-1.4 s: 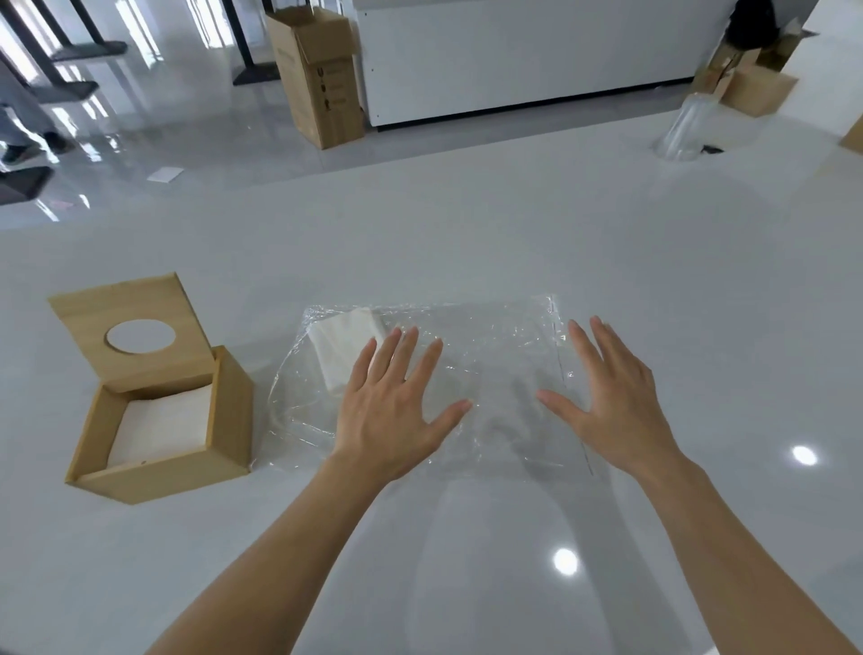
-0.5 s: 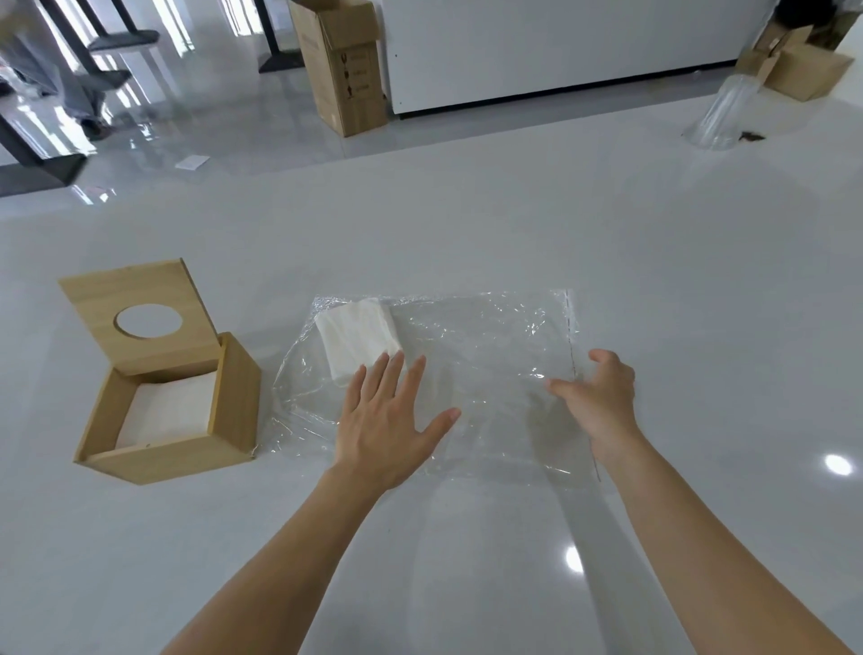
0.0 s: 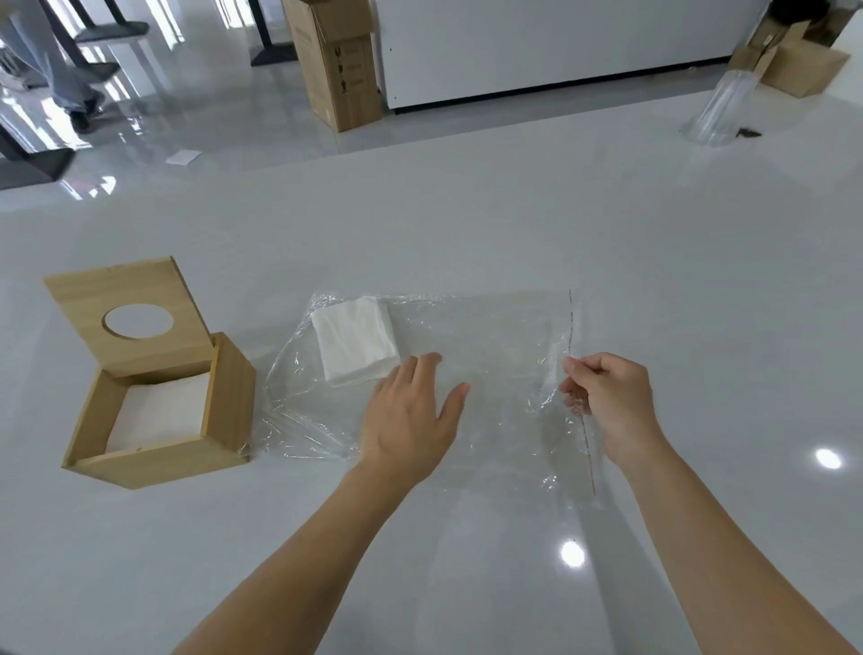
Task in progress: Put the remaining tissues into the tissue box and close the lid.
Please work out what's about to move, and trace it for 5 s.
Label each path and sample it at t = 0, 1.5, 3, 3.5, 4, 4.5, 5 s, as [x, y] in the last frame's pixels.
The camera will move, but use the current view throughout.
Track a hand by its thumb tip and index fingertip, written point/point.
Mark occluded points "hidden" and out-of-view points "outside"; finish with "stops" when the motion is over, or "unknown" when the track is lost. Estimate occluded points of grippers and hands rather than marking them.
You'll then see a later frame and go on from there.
clear plastic wrapper: [452, 371] [436, 382] [446, 402] [449, 418] [451, 426] [439, 387] [463, 379]
stack of white tissues: [355, 339] [355, 339] [378, 343] [398, 352] [422, 362] [510, 359] [642, 383]
left hand: [466, 378]/[438, 358] [498, 401]/[495, 412] [352, 336]/[338, 333] [345, 353]/[351, 359] [329, 340]/[336, 346] [332, 339]/[336, 345] [348, 348]/[352, 355]
right hand: [564, 362]/[568, 377] [562, 393]/[568, 406] [398, 341]/[407, 341] unknown

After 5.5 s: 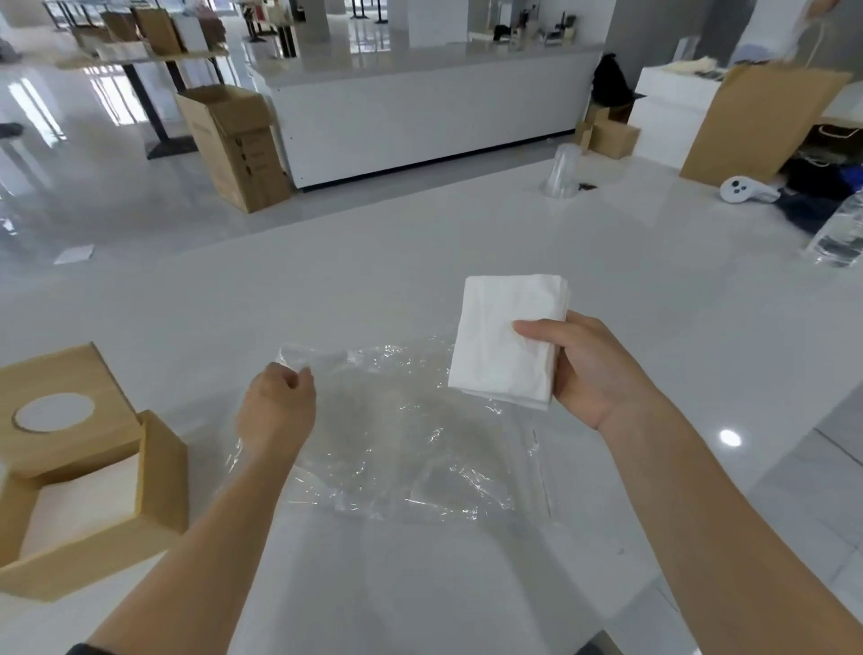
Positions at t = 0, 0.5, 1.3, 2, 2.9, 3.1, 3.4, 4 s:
clear plastic wrapper: [398, 432] [413, 416] stops
stack of white tissues: [507, 339] [300, 382] [32, 457] [4, 478] [45, 492] [52, 490] [22, 498] [75, 493]
left hand: [298, 367]/[297, 390] [220, 368]/[251, 398] [16, 466]/[14, 456] outside [9, 501]/[12, 484] [17, 497]/[5, 473] [6, 488]/[22, 441] [42, 524]/[83, 510]
right hand: [512, 328]/[504, 312] [318, 365]/[311, 353] [128, 395]/[133, 412] [95, 459]/[112, 478] [133, 483]/[156, 481] [125, 480]/[151, 469] [71, 478]/[71, 449] [128, 498]/[115, 484]

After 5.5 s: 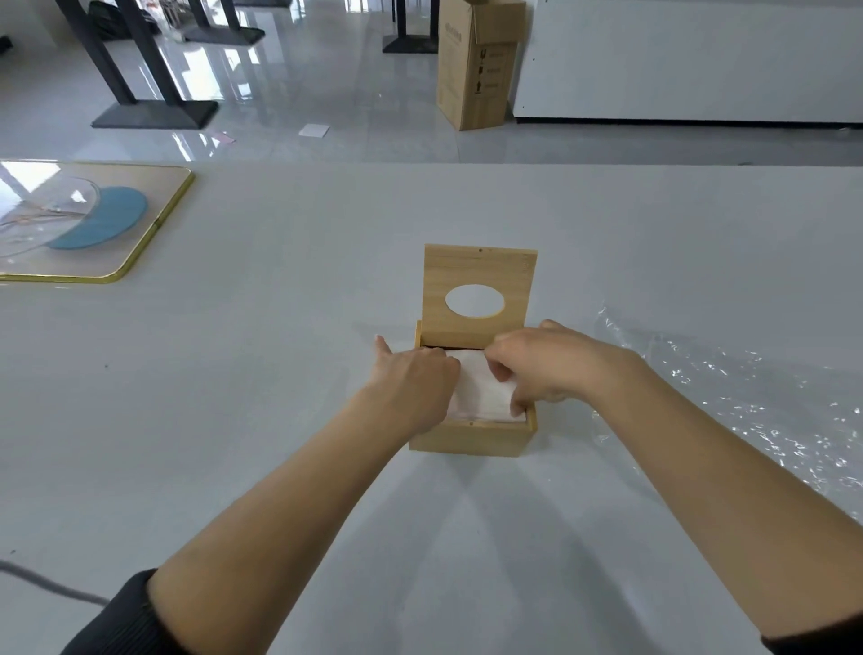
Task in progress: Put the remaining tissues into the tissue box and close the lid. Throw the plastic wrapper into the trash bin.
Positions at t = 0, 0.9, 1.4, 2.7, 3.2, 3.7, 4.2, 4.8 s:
clear plastic wrapper: [755, 412] [755, 412] [755, 412] [755, 412] [755, 412] [755, 412] [755, 412] [774, 438]
wooden tissue box lid: [476, 298] [476, 298] [478, 301] [471, 373] stops
left hand: [424, 385]/[435, 376] [412, 341]/[412, 299] [411, 356]/[434, 309] [440, 395]/[438, 341] [482, 309]/[444, 270] [748, 413]/[688, 321] [716, 437]/[662, 355] [835, 469]/[708, 382]
right hand: [507, 408]/[503, 379] [532, 330]/[535, 294] [526, 342]/[513, 309] [500, 381]/[489, 340] [608, 340]/[639, 291] [746, 404]/[815, 349] [804, 451]/outside [762, 489]/[771, 427]

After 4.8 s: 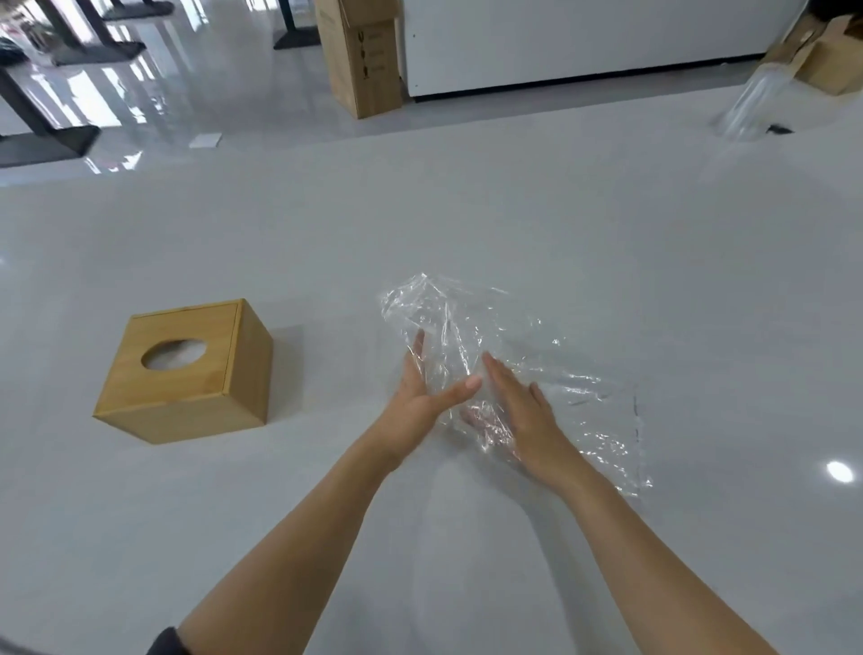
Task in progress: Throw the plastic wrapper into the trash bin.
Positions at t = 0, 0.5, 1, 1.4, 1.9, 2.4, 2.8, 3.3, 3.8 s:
clear plastic wrapper: [492, 362] [427, 387] [278, 454] outside outside outside outside [489, 627] hidden
left hand: [489, 378]/[426, 322] [397, 414]/[414, 390] [234, 429]/[274, 428] [291, 641]/outside outside outside outside outside outside
right hand: [489, 411]/[483, 352] [430, 433]/[414, 406] [350, 584]/[453, 435] outside outside outside outside outside/[492, 641] outside

